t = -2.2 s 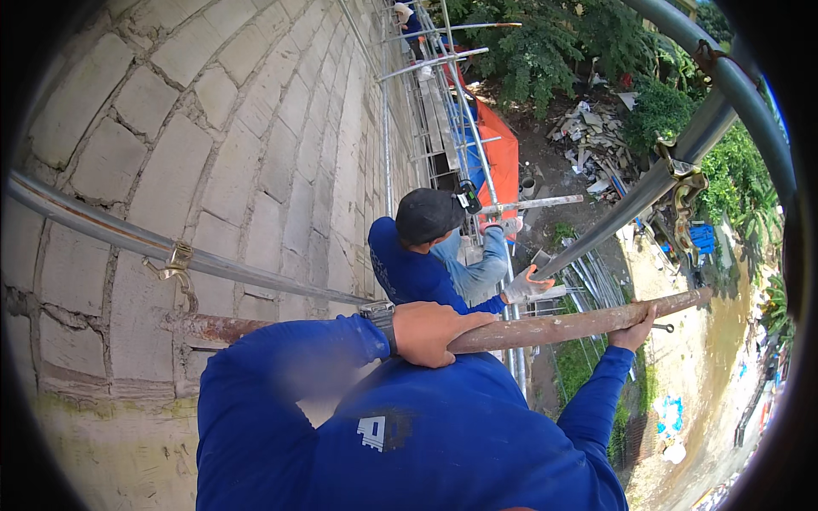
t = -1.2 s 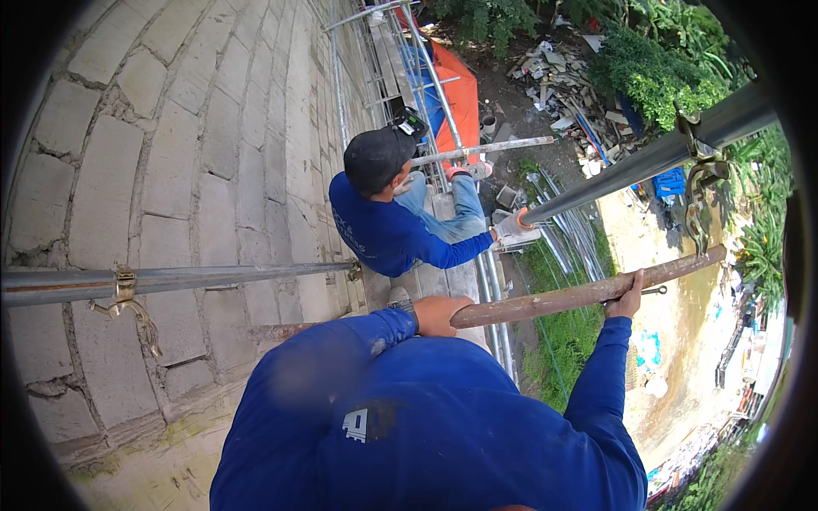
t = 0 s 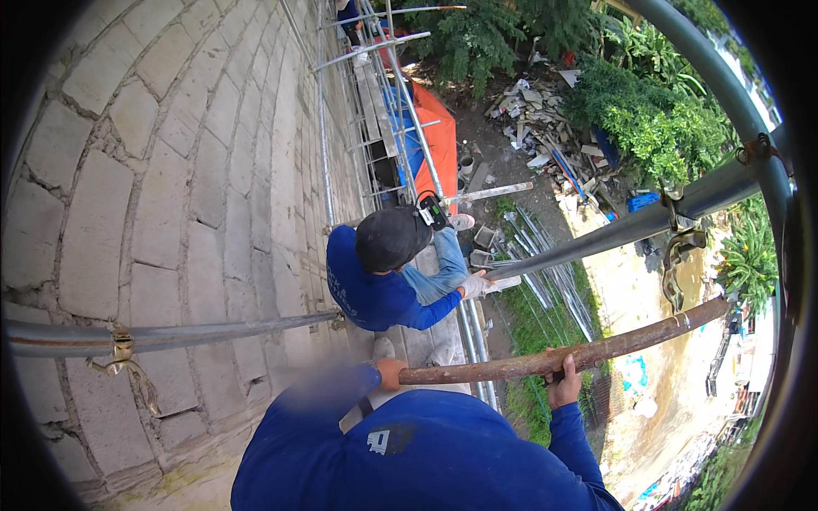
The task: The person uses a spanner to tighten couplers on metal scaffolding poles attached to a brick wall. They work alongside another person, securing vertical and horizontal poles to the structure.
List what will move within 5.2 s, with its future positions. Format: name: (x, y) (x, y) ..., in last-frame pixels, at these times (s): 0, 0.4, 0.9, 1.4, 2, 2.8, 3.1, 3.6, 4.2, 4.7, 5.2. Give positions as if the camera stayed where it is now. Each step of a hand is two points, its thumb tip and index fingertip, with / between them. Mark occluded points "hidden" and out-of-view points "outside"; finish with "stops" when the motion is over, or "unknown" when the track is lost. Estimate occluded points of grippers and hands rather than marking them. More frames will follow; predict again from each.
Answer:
rusty scaffolding pipe: (524, 367) (520, 373) (528, 386) (537, 391) (530, 400) (521, 377) (519, 370) (494, 335) (452, 254) (367, 132) (335, 111)
metal spanner: (552, 376) (543, 384) hidden hidden hidden (533, 393) (511, 387) (509, 362) (510, 340) (509, 350) (508, 347)
left hand: (398, 386)/(404, 375) (390, 388)/(395, 376) (404, 387)/(412, 379) (429, 388)/(435, 377) (426, 394)/(427, 382) (441, 392)/(449, 375) (434, 383)/(439, 366) (434, 363)/(435, 347) (442, 305)/(438, 284) (396, 160)/(385, 153) (348, 125)/(329, 111)
right hand: (571, 354)/(564, 348) (551, 372)/(548, 354) (559, 382)/(560, 364) (585, 379)/(582, 372) (546, 389)/(550, 377) (501, 381)/(509, 363) (478, 377)/(489, 357) (479, 358)/(494, 326) (488, 346)/(499, 325) (488, 347)/(495, 333) (493, 348)/(499, 334)

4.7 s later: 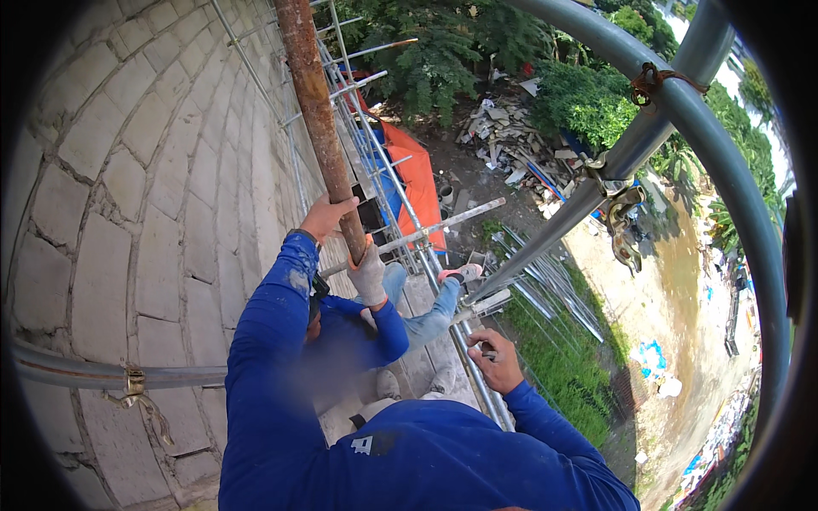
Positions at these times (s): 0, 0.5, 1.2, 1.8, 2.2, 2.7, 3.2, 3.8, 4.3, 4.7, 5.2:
rusty scaffolding pipe: (336, 179) (303, 164) (416, 245) stops
metal spanner: (488, 353) (488, 351) (553, 305) (597, 253) (598, 241) (592, 222) (584, 229) (574, 238) stops
left hand: (357, 200)/(348, 196) (312, 176)/(296, 165) (330, 304)/(326, 287) (362, 353)/(360, 338) (359, 362)/(357, 348) (346, 301)/(342, 289) (372, 205)/(354, 193) (390, 194)/(365, 187) (385, 192)/(360, 187) (346, 190)/(341, 193) (341, 185)/(333, 187)
right hand: (468, 353)/(472, 340) (474, 354)/(478, 340) (543, 302)/(547, 300) (583, 240)/(591, 225) (579, 227)/(590, 214) (569, 209)/(582, 202) (556, 202)/(581, 199) (556, 207)/(579, 201) (560, 210)/(581, 201) stops

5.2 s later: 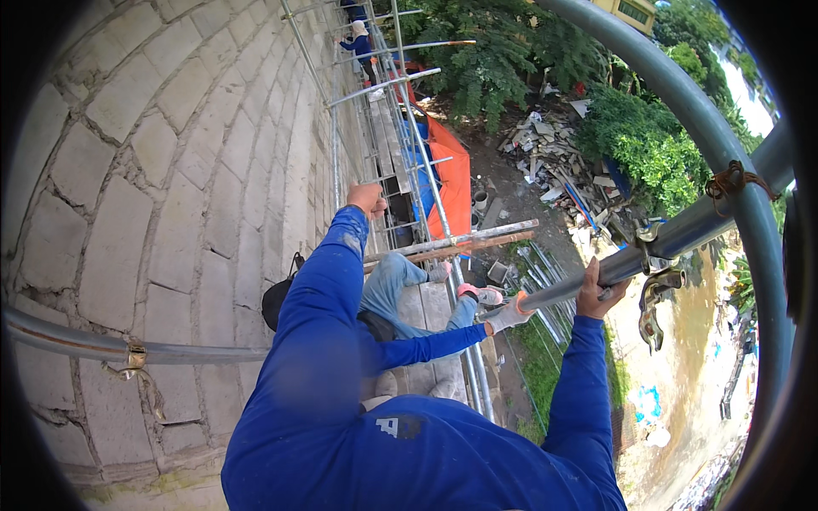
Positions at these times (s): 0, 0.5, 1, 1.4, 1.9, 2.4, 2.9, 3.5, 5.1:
metal spanner: (606, 294) (608, 289) (606, 280) hidden hidden hidden (624, 277) (561, 320) hidden
left hand: (376, 186)/(368, 186) (454, 228)/(432, 204) (375, 201)/(358, 195) (373, 240)/(378, 217) (114, 352)/(107, 343) (77, 358)/(60, 354) (92, 337)/(77, 318) (98, 329)/(84, 316) (94, 334)/(86, 322)
right hand: (593, 262)/(617, 255) (596, 258)/(620, 254) (592, 251)/(615, 247) (594, 251)/(616, 248) (592, 252)/(615, 250) (595, 250)/(621, 247) (607, 261)/(631, 261) (548, 304)/(542, 291) unknown

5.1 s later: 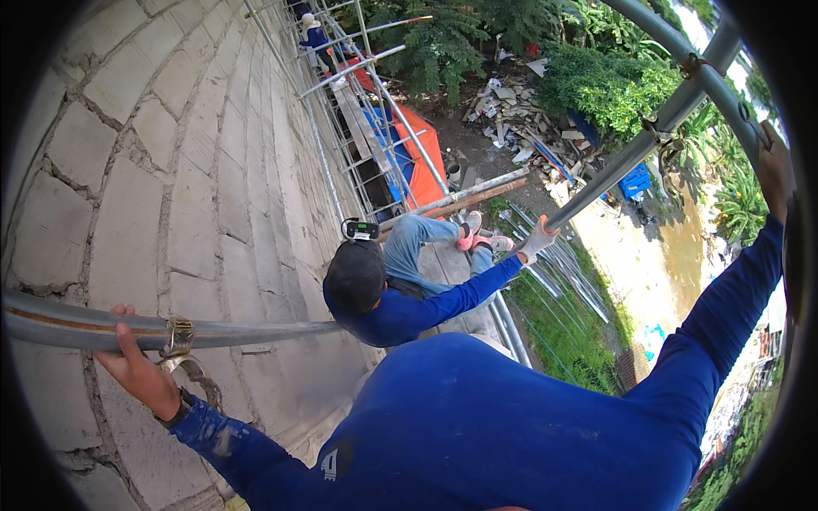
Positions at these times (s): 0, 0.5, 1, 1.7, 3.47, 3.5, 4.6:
metal spanner: hidden hidden hidden (745, 123) (622, 250) (610, 229) (614, 117)
left hand: (115, 324)/(100, 317) (115, 326)/(99, 320) (116, 326)/(99, 318) (115, 319)/(101, 311) (613, 279)/(617, 261) (607, 262)/(609, 246) (592, 120)/(592, 117)

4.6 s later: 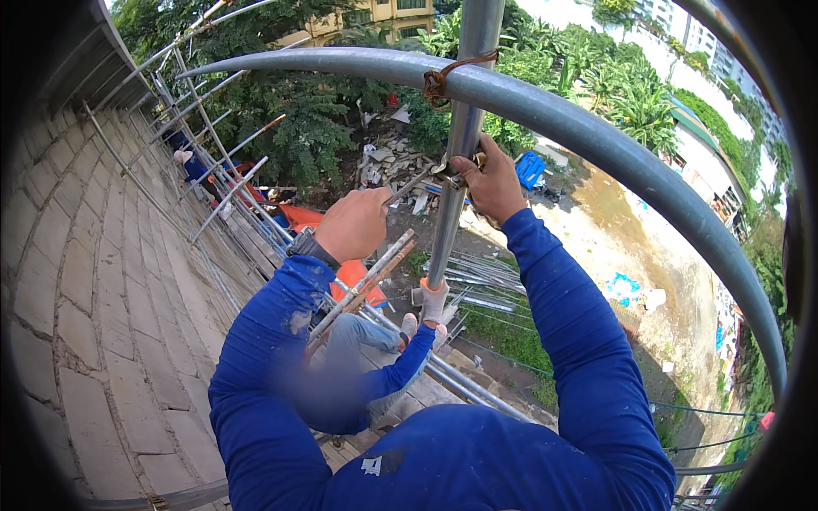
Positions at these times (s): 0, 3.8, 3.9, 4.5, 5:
metal spanner: (406, 188) (429, 191) (419, 196) (413, 189) (428, 198)
left hand: (382, 208)/(385, 201) (429, 213)/(430, 205) (415, 220)/(417, 208) (398, 212)/(402, 211) (432, 207)/(434, 206)
right hand: (454, 160)/(468, 146) (731, 259)/(746, 228) (727, 258)/(746, 227) (719, 253)/(743, 224) (719, 273)/(745, 235)

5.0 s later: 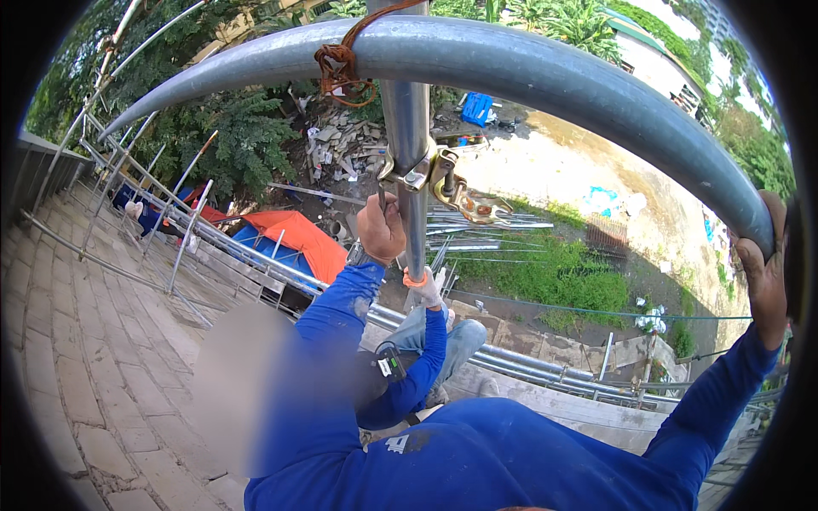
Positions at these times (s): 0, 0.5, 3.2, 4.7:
left hand: (390, 207)/(391, 204) (393, 213)/(394, 209) (375, 233)/(378, 225) (382, 218)/(383, 209)
right hand: (745, 246)/(765, 197) (730, 238)/(756, 202) (741, 199)/(756, 165) (737, 204)/(756, 168)

